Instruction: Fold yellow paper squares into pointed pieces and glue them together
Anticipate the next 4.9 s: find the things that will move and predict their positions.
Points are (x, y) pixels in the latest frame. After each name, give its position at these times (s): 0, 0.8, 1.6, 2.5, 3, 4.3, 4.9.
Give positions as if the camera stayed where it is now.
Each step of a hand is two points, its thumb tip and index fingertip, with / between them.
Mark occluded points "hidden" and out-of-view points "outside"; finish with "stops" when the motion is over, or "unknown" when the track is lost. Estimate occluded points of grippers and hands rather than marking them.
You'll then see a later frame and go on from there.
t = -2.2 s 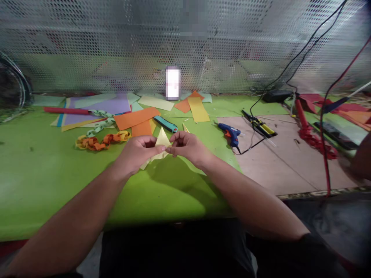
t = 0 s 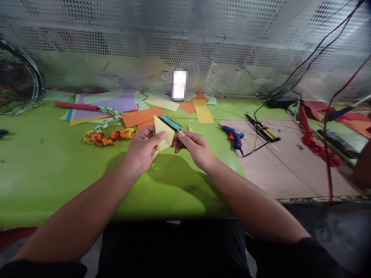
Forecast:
folded pale yellow paper piece: (163, 134) (168, 143) (171, 135) (175, 141) (174, 144) stops
left hand: (168, 134)/(164, 128) (172, 143)/(171, 138) (171, 136)/(167, 134) (177, 145)/(175, 143) (176, 148)/(176, 147) (170, 138)/(171, 140) (170, 135)/(170, 140)
right hand: (179, 133)/(174, 144) (172, 140)/(178, 144) (173, 138)/(175, 138) (175, 137)/(176, 139) (178, 138)/(178, 137) (179, 145)/(171, 137) (179, 139)/(173, 136)

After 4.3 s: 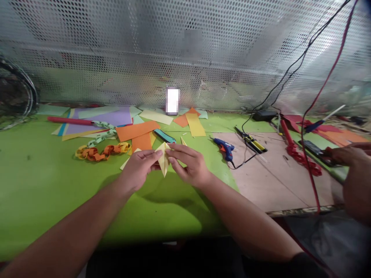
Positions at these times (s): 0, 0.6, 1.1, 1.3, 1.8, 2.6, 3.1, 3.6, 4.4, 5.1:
folded pale yellow paper piece: (163, 158) (165, 158) (165, 158) (165, 158) (164, 157) (163, 159) (163, 159) (162, 160) (165, 164) (166, 165)
left hand: (163, 154)/(164, 155) (163, 151)/(163, 155) (162, 151)/(163, 157) (163, 153)/(165, 156) (163, 153)/(165, 154) (163, 154)/(164, 154) (164, 155)/(164, 156) (164, 158)/(162, 156) (165, 163)/(163, 162) (166, 166)/(165, 164)
right hand: (172, 161)/(164, 154) (172, 155)/(166, 152) (172, 154)/(166, 153) (171, 155)/(165, 153) (171, 155)/(165, 151) (171, 158)/(163, 148) (171, 159)/(162, 153) (167, 156)/(168, 157) (167, 155)/(170, 159) (178, 143)/(174, 154)

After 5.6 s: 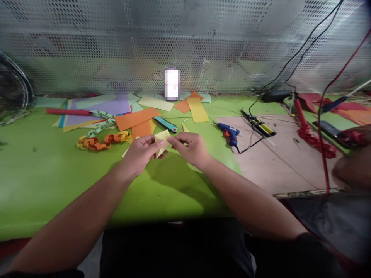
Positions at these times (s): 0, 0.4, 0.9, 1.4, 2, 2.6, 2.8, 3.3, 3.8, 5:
folded pale yellow paper piece: (162, 142) (162, 150) (161, 137) (162, 143) (163, 148) (163, 139) (161, 135) (160, 136) (161, 135) (158, 132)
left hand: (168, 144)/(167, 143) (168, 155)/(162, 156) (166, 142)/(163, 142) unknown
right hand: (168, 138)/(174, 149) (166, 149)/(165, 145) (165, 141)/(169, 143) (166, 143)/(169, 145) (165, 143)/(168, 145) (169, 135)/(168, 138) (166, 139)/(167, 140) (166, 139)/(166, 139) (162, 141)/(169, 142) (170, 139)/(164, 131)

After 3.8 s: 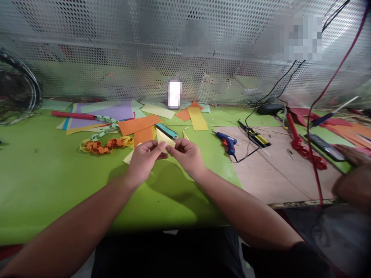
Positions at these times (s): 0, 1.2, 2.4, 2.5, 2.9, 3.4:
folded pale yellow paper piece: (164, 141) (162, 138) (169, 151) (170, 152) (170, 151) (169, 148)
left hand: (166, 144)/(166, 146) (167, 144)/(165, 145) (172, 156)/(165, 163) (171, 157)/(166, 163) (172, 156)/(171, 154) (172, 152)/(170, 154)
right hand: (165, 147)/(171, 149) (173, 145)/(167, 138) (172, 150)/(172, 149) (172, 150)/(174, 150) (172, 143)/(173, 148) (174, 146)/(175, 151)

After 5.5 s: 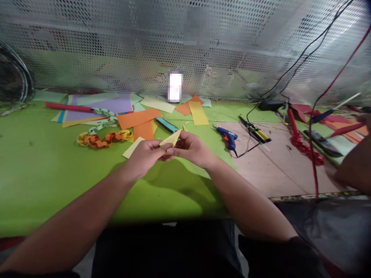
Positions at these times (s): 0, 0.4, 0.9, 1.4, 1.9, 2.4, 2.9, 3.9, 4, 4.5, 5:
left hand: (175, 146)/(173, 149) (173, 145)/(171, 148) (169, 147)/(165, 158) (171, 144)/(170, 150) (172, 146)/(171, 150) (172, 146)/(170, 152) stops
right hand: (168, 154)/(168, 144) (171, 148)/(169, 145) (178, 136)/(177, 141) (179, 133)/(176, 135) (181, 131)/(179, 134) (180, 131)/(181, 135) (179, 137)/(180, 139) (177, 136)/(177, 137) (176, 137)/(177, 138) (176, 137)/(178, 141) (176, 138)/(177, 141)

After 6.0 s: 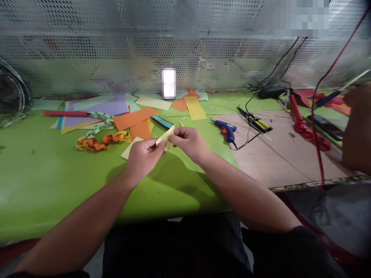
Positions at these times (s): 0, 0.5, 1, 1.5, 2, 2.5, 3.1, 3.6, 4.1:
folded pale yellow paper piece: (166, 137) (165, 137) (165, 136) (166, 136) (166, 136) (156, 132) (163, 134) stops
left hand: (167, 143)/(165, 151) (167, 143)/(165, 150) (165, 142)/(164, 150) (167, 143)/(164, 153) (166, 143)/(164, 151) (160, 134)/(161, 137) (166, 140)/(167, 142) (170, 144)/(170, 143) (171, 146)/(171, 142)
right hand: (170, 137)/(174, 141) (169, 139)/(172, 143) (168, 139)/(170, 142) (166, 140)/(171, 143) (166, 140)/(171, 143) (164, 140)/(163, 133) (163, 144)/(166, 138) (165, 140)/(167, 137) (167, 139)/(168, 137)

